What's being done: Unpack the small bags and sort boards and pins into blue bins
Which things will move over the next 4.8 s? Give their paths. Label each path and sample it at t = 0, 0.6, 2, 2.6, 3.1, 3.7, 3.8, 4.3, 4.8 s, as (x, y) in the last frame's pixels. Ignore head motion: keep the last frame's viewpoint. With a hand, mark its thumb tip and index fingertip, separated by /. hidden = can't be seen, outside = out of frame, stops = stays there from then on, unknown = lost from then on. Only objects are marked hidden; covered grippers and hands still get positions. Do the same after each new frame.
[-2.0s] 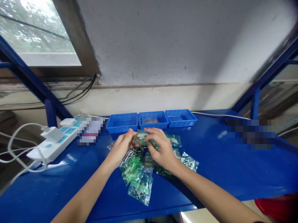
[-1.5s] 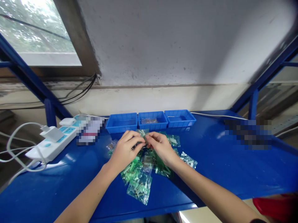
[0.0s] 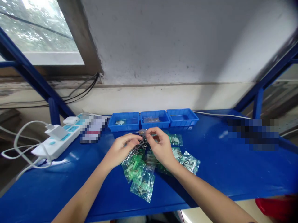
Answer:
small clear bag of brownish parts: (142, 134) (142, 130) (153, 119) stops
thin silver pin: hidden hidden hidden (142, 142) (161, 125) hidden hidden hidden hidden
thin silver pin: hidden hidden hidden hidden hidden (145, 142) (145, 141) (145, 141) (187, 114)
left hand: (137, 138)/(143, 140) (140, 144)/(144, 143) (142, 148)/(143, 149) (138, 138)/(137, 147) (143, 144)/(141, 143) (142, 143)/(144, 143) (141, 142)/(145, 142) (139, 140)/(140, 142) (130, 147)/(131, 149)
right hand: (148, 135)/(146, 135) (148, 130)/(145, 135) (148, 141)/(146, 140) (147, 141)/(146, 143) (165, 126)/(165, 129) (148, 145)/(143, 140) (150, 143)/(146, 142) (149, 142)/(149, 143) (188, 114)/(190, 113)

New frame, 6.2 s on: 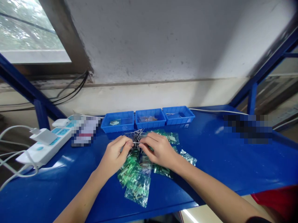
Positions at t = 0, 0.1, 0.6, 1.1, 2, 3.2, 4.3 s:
left hand: (131, 142)/(131, 148) (132, 144)/(133, 149) (129, 145)/(129, 148) (134, 144)/(135, 145) (128, 152)/(129, 153) (132, 143)/(133, 149) (134, 140)/(134, 146)
right hand: (141, 146)/(140, 145) (144, 143)/(143, 144) (163, 122)/(164, 118) (144, 141)/(141, 143) (179, 113)/(184, 106) (140, 145)/(139, 145) (139, 146)/(138, 146)

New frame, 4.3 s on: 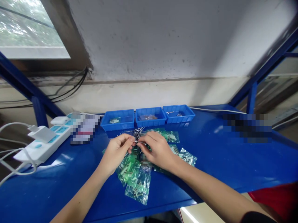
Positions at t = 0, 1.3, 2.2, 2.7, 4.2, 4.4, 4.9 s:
thin silver pin: hidden (133, 144) (137, 143) (170, 108) hidden hidden hidden
left hand: (135, 138)/(134, 144) (131, 145)/(132, 148) (132, 143)/(132, 148) (125, 154)/(126, 155) (130, 144)/(130, 147) (130, 144)/(129, 151) (120, 156)/(120, 159)
right hand: (140, 144)/(139, 144) (138, 149)/(134, 143) (142, 140)/(144, 144) (172, 112)/(174, 111) (138, 148)/(139, 145) (138, 148)/(137, 146) (176, 112)/(180, 110)

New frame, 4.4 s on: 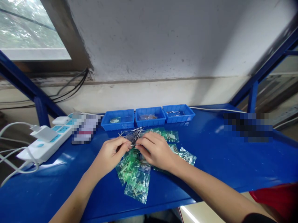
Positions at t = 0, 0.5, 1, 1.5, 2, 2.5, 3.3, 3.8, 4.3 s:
left hand: (129, 143)/(129, 150) (120, 155)/(120, 159) (131, 149)/(129, 157) (128, 146)/(128, 148) (126, 143)/(125, 153) (110, 141)/(111, 142) (134, 145)/(133, 152) (133, 142)/(132, 152) (130, 141)/(130, 151)
right hand: (137, 147)/(136, 145) (176, 112)/(179, 110) (135, 153)/(134, 151) (139, 144)/(140, 146) (134, 151)/(135, 150) (174, 115)/(181, 108) (140, 146)/(139, 148) (140, 146)/(138, 147) (138, 147)/(137, 144)

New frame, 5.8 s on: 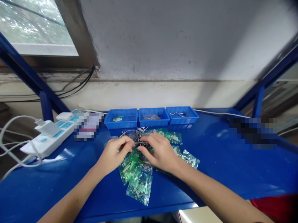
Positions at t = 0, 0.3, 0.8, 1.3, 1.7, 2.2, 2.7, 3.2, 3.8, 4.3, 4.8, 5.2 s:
thin silver pin: (138, 143) (158, 122) hidden hidden hidden hidden hidden hidden hidden hidden hidden hidden
thin silver pin: hidden hidden hidden hidden hidden hidden hidden hidden hidden (142, 140) (141, 137) (181, 106)
left hand: (132, 142)/(132, 149) (133, 141)/(136, 146) (135, 138)/(134, 140) (139, 139)/(142, 136) (138, 135)/(137, 143) (129, 139)/(129, 141) (137, 134)/(133, 145) (137, 136)/(136, 142) (124, 138)/(123, 138) (138, 136)/(138, 136) (137, 136)/(137, 143) (129, 137)/(129, 136)
right hand: (141, 147)/(140, 145) (163, 126)/(162, 131) (158, 128)/(158, 123) (148, 139)/(148, 141) (148, 140)/(147, 140) (173, 118)/(176, 112) (147, 140)/(146, 139) (146, 141)/(145, 140) (170, 120)/(171, 115) (145, 143)/(144, 141) (144, 143)/(145, 139) (185, 111)/(184, 121)

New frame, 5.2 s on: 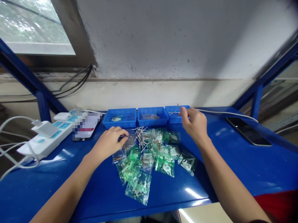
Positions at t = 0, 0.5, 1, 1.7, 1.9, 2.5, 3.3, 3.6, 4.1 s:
thin silver pin: hidden hidden (141, 143) (140, 142) (140, 142) (139, 142) (142, 139) (142, 137) (172, 113)
left hand: (127, 138)/(128, 136) (127, 138)/(128, 140) (139, 141)/(137, 143) (140, 144)/(138, 144) (140, 142)/(138, 143) (143, 143)/(138, 143) (136, 142)/(140, 139) (135, 138)/(137, 139) (124, 133)/(128, 129)
right hand: (183, 110)/(182, 120) (142, 142)/(142, 141) (145, 143)/(143, 144) (146, 142)/(146, 145) (145, 143)/(145, 144) (145, 141)/(145, 145) (148, 135)/(148, 143) (147, 135)/(147, 145) (175, 112)/(173, 119)

